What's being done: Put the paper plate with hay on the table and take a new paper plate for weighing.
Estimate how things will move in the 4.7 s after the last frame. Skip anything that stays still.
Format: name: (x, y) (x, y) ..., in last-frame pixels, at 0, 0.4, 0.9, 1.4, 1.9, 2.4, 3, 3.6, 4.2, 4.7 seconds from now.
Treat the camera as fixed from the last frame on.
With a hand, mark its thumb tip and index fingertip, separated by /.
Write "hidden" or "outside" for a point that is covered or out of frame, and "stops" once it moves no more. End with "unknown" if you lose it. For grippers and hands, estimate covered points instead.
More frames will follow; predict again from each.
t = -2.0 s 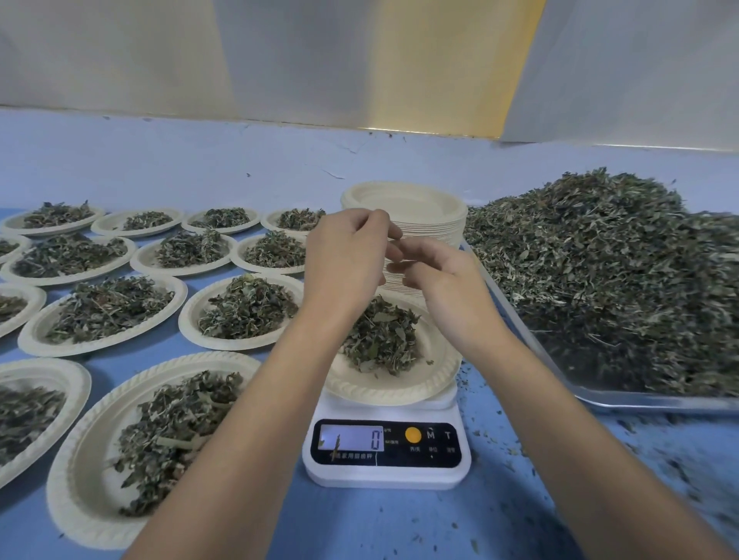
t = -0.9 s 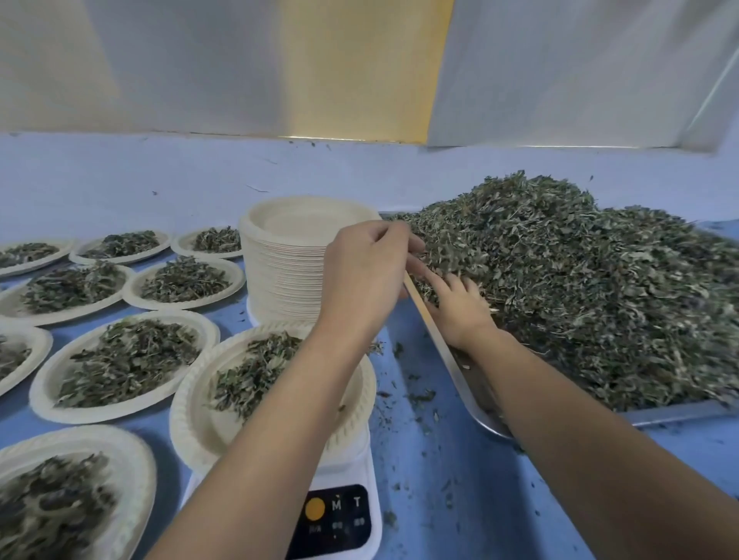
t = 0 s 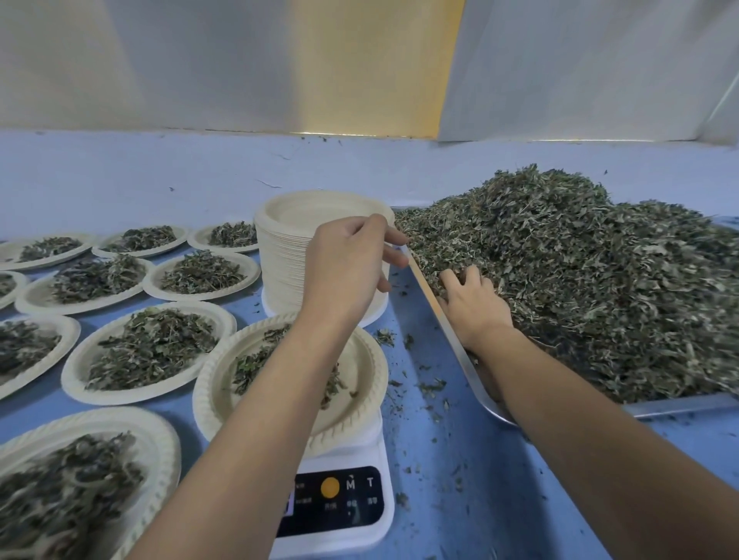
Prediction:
handful of dried green hay: hidden (469, 289) (477, 281) (320, 275) (283, 314) (278, 307) (298, 276) (279, 262) (282, 278) (233, 274)
left hand: (376, 221)/(407, 242) (369, 227)/(399, 245) (345, 232)/(378, 245) (227, 240)/(259, 235) (228, 240)/(255, 236) (244, 245)/(264, 242) (271, 216)/(304, 233) (267, 226)/(303, 237) (283, 249)/(298, 255) (217, 233)/(222, 258)
right hand: (440, 292)/(447, 280) (454, 300)/(451, 293) (482, 242)/(476, 249) (303, 222)/(311, 238) (268, 270)/(253, 290) (255, 279)/(247, 277) (294, 222)/(280, 241) (273, 219)/(258, 238) (278, 230)/(257, 255) (311, 220)/(292, 244)

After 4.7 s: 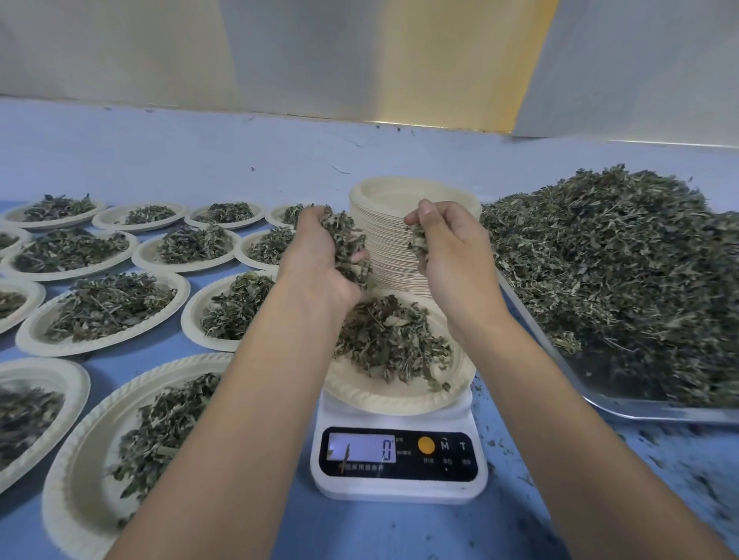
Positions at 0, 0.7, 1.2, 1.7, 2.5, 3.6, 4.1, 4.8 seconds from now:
handful of dried green hay: (344, 246) (337, 245) (343, 247) (346, 249) (339, 249) (369, 243) (565, 255) (595, 293)
left hand: (331, 208)/(341, 230) (321, 211)/(333, 226) (327, 215)/(338, 229) (330, 220)/(344, 230) (320, 213)/(335, 227) (346, 215)/(364, 219) (543, 205)/(540, 227) (592, 286)/(594, 265)
right hand: (424, 201)/(405, 222) (397, 231)/(374, 255) (403, 240)/(377, 234) (377, 236)/(361, 229) (399, 226)/(403, 223) (397, 231)/(377, 225) (569, 251)/(539, 243) (607, 289)/(600, 273)

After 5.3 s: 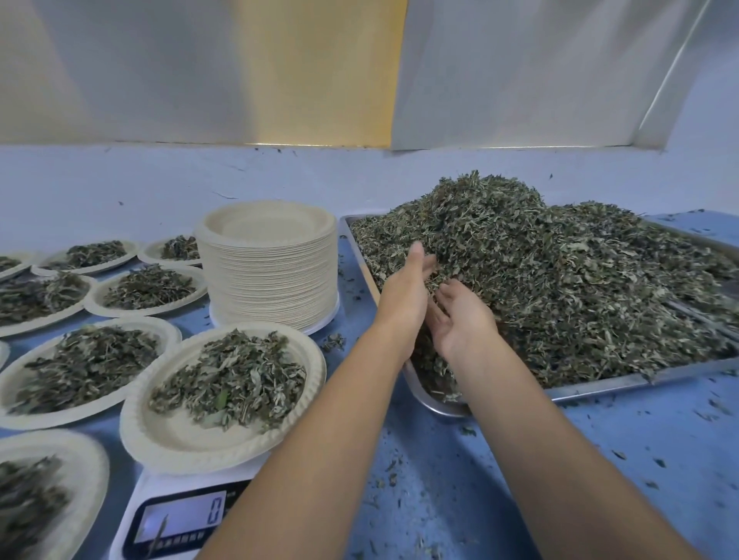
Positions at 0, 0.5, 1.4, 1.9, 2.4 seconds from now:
left hand: (423, 246)/(437, 254) (431, 253)/(443, 263) (355, 284)/(365, 251) (137, 301)/(167, 277) (154, 323)/(178, 304)
right hand: (441, 287)/(443, 278) (446, 304)/(446, 281) (378, 274)/(370, 251) (315, 313)/(284, 300) (305, 331)/(274, 316)

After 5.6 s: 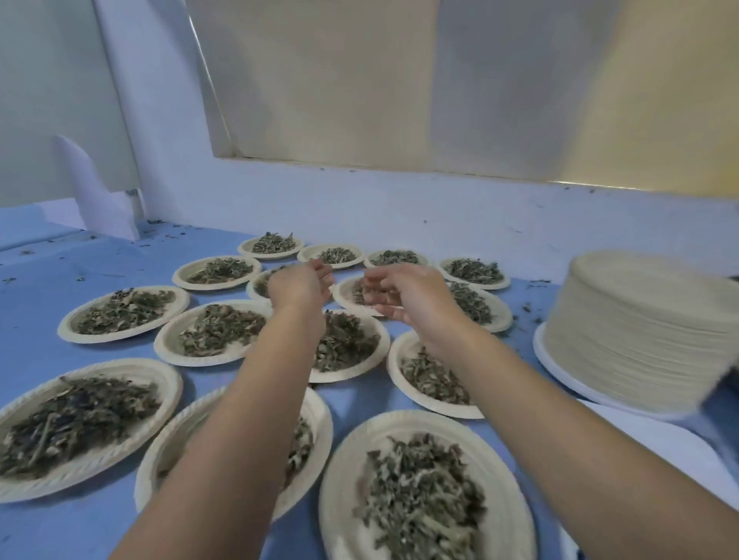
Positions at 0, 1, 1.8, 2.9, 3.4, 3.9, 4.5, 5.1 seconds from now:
beige paper plate: (658, 286) (676, 282) (692, 273) (729, 394) (672, 462) (681, 488) (706, 498) (706, 498)
left hand: (315, 273)/(325, 265) (614, 298)/(641, 288) (624, 310)/(640, 304) (586, 357)/(621, 354) (574, 372)/(560, 392) (570, 387)/(541, 405) (679, 366)/(687, 386) outside
right hand: (387, 284)/(366, 276) (663, 301)/(639, 297) (702, 314)/(661, 280) outside (730, 414)/(731, 436) (723, 423)/outside outside outside

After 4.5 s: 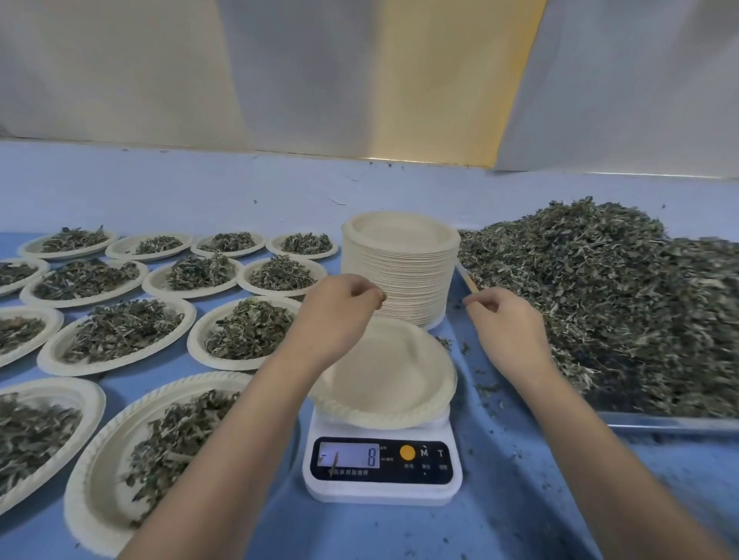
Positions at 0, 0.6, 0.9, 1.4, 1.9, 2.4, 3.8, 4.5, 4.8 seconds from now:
clump of dried green hay: hidden hidden hidden hidden hidden (530, 309) (373, 311) (374, 311) (347, 297)
left hand: (378, 286)/(389, 300) (481, 256)/(504, 269) (470, 246)/(490, 260) (457, 250)/(478, 260) (461, 246)/(482, 257) (465, 251)/(486, 263) (367, 239)/(377, 257) (356, 258)/(364, 272) (329, 249)/(336, 264)
right hand: (476, 300)/(465, 300) (507, 338)/(551, 321) (498, 325)/(526, 289) (491, 314)/(490, 309) (493, 310)/(496, 303) (503, 314)/(507, 315) (356, 275)/(342, 279) (350, 296)/(372, 281) (356, 301)/(371, 290)

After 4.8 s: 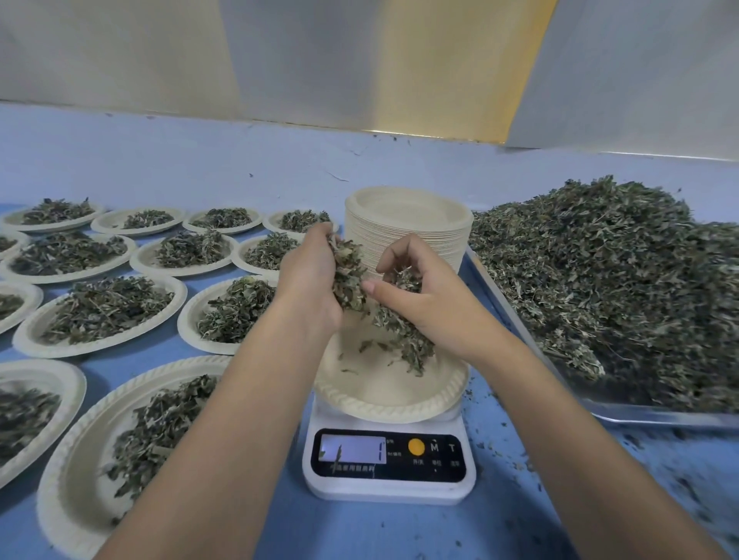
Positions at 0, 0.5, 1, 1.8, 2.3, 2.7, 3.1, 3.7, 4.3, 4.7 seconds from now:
clump of dried green hay: (352, 277) (326, 257) (331, 260) (366, 290) (358, 289) (358, 289) (355, 285) (356, 286) (356, 285) (368, 286)
left hand: (332, 225)/(340, 241) (312, 212)/(314, 227) (323, 223)/(322, 235) (353, 228)/(369, 246) (346, 237)/(351, 245) (345, 233)/(350, 247) (341, 232)/(346, 246) (339, 232)/(347, 247) (341, 236)/(348, 248) (348, 235)/(360, 247)
right hand: (362, 282)/(378, 270) (367, 274)/(355, 286) (392, 266)/(380, 258) (364, 279)/(364, 262) (424, 261)/(423, 257) (407, 265)/(398, 280) (402, 265)/(393, 272) (407, 261)/(395, 270) (377, 280)/(366, 262) (355, 296)/(351, 272)

